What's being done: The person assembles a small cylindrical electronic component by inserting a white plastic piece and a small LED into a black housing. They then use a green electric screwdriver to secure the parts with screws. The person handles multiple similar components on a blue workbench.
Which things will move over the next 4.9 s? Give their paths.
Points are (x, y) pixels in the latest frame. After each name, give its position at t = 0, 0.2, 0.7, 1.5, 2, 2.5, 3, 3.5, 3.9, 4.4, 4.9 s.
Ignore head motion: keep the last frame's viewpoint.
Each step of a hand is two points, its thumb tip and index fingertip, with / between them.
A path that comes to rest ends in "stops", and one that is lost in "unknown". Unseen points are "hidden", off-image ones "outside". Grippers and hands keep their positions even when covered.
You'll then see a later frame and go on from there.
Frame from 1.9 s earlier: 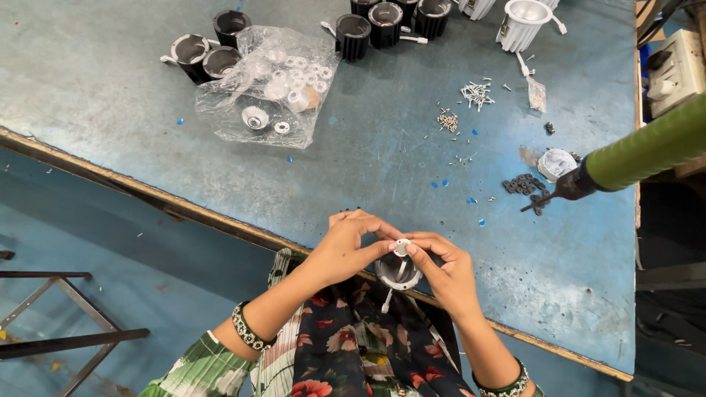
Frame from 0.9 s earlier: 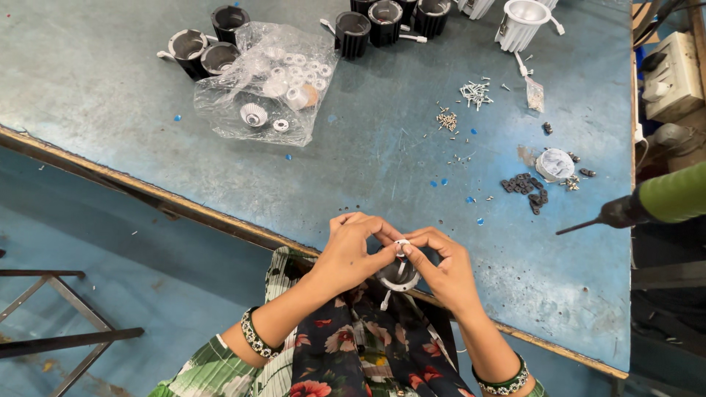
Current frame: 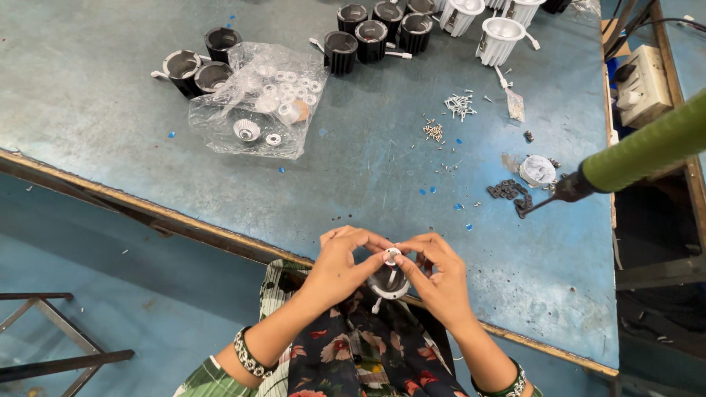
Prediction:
left hand: (388, 257)/(388, 251) (387, 260)/(388, 255) (390, 261)/(390, 255) (383, 255)/(387, 247) (391, 273)/(389, 259) (387, 273)/(388, 261) (387, 270)/(386, 264) (388, 263)/(387, 258) stops
right hand: (399, 259)/(400, 246) (398, 264)/(399, 250) (397, 259)/(401, 254) (400, 270)/(401, 257) (406, 267)/(404, 259) (402, 271)/(402, 261) (406, 271)/(402, 266) (405, 264)/(409, 257) (392, 298)/(412, 250) (383, 299)/(399, 241) (452, 272)/(464, 241)

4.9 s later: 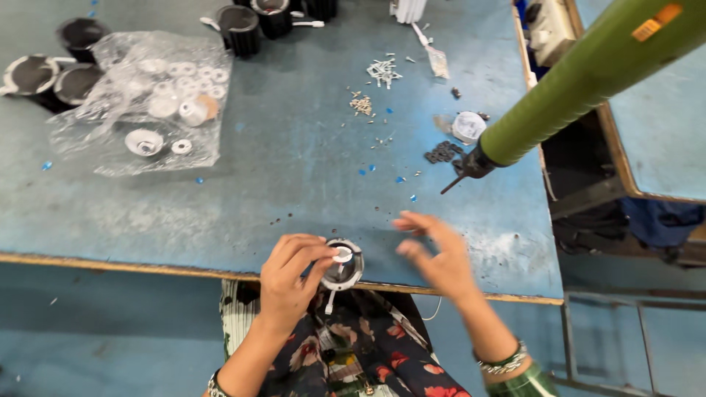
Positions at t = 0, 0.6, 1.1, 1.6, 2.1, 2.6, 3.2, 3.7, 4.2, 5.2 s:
small white round LED holder: (342, 255) (341, 258) (341, 260) (343, 258) (342, 258) (344, 259) (340, 263) (341, 263) (345, 270) (344, 263)
thin paste applicator stick: hidden hidden (496, 144) (479, 134) (484, 133) (488, 132) (487, 136) hidden hidden (367, 254)
left hand: (333, 258)/(330, 249) (334, 261)/(331, 252) (331, 263)/(330, 254) (333, 262)/(330, 254) (333, 262)/(330, 254) (334, 262)/(330, 254) (330, 270)/(326, 259) (335, 269)/(331, 259) (340, 273)/(333, 263) (338, 270)/(327, 262)
right hand: (401, 248)/(406, 215) (490, 130)/(491, 128) (493, 125)/(496, 123) (479, 130)/(483, 129) (502, 128)/(510, 123) (505, 127)/(504, 125) (501, 131)/(505, 129) (458, 140)/(461, 140) (455, 181)/(456, 178) (388, 257)/(388, 249)

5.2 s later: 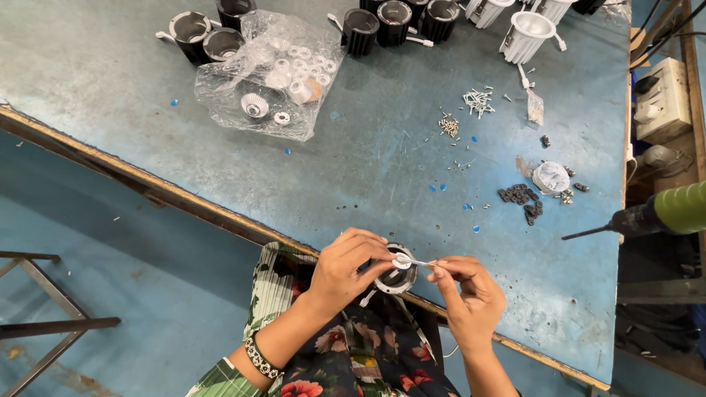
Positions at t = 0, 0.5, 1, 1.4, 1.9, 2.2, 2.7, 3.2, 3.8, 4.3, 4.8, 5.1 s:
right hand: (440, 272)/(442, 264) (438, 272)/(442, 271) (440, 272)/(439, 273) (449, 267)/(454, 267) (445, 260)/(438, 252) (449, 260)/(443, 256) (441, 278)/(439, 270) (443, 267)/(445, 262) (440, 265)/(441, 261) (446, 264)/(446, 260) (591, 252)/(586, 249) (592, 198)/(593, 190)

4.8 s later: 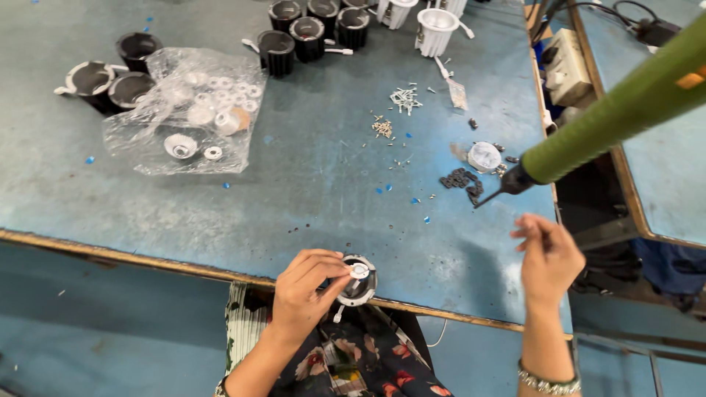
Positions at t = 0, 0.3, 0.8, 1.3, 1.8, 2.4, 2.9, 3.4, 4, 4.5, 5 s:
right hand: (529, 218)/(526, 215) (523, 167)/(522, 159) (503, 173)/(499, 167) (379, 304)/(393, 256) (346, 306)/(367, 257) (349, 302)/(372, 267) (347, 302)/(372, 264) stops

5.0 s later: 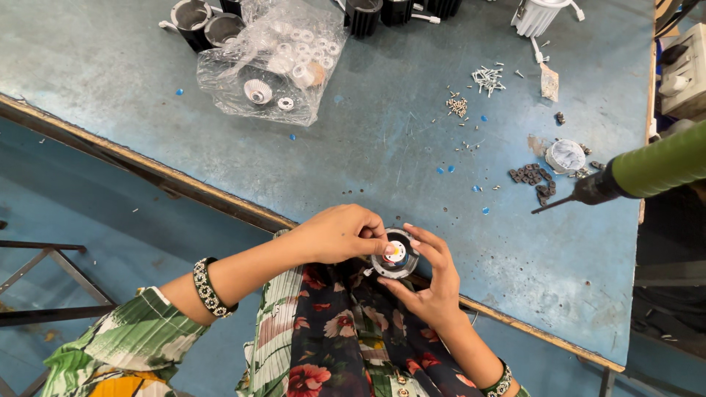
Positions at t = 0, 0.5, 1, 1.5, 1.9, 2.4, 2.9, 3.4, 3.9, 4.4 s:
black cylindrical housing with silver rim: (395, 255) (395, 255) (393, 265) (394, 264) (392, 272) (395, 269) (387, 258) (388, 260) stops
left hand: (391, 251)/(377, 250) (394, 252)/(381, 252) (392, 256)/(381, 250) (395, 253)/(385, 245) (394, 261)/(383, 252) (397, 258)/(388, 250) (388, 253)/(374, 246) (382, 253)/(371, 244) (388, 254)/(376, 244) (376, 263)/(376, 251)
right hand: (380, 279)/(414, 240) (380, 280)/(416, 241) (402, 260)/(410, 253) (408, 253)/(409, 250) (406, 258)/(414, 247) (374, 285)/(415, 248) (367, 275)/(404, 244) (366, 281)/(400, 261) (371, 279)/(388, 265) (370, 280)/(394, 254)

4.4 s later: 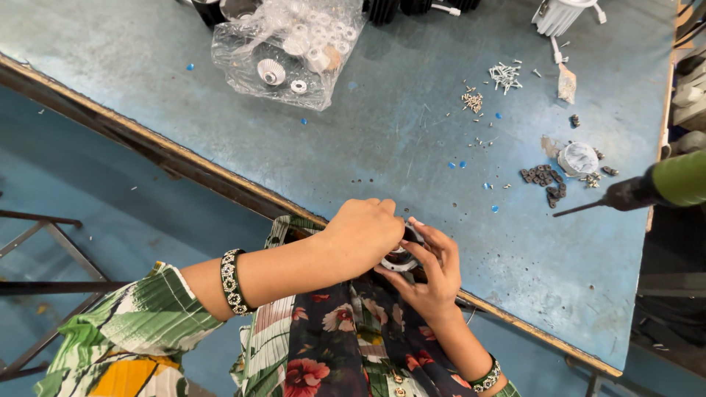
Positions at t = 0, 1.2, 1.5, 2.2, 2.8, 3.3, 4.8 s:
black cylindrical housing with silver rim: (399, 249) (402, 251) (400, 252) (404, 258) stops
left hand: (384, 248)/(385, 237) (370, 285)/(383, 252) (368, 275)/(391, 253) (375, 258)/(389, 260) (375, 263)/(386, 262) (378, 261)/(398, 257) (385, 261)/(395, 261)
right hand: (377, 265)/(404, 240) (383, 267)/(405, 243) (382, 269)/(405, 247) (387, 282)/(424, 240) (395, 292)/(425, 235) stops

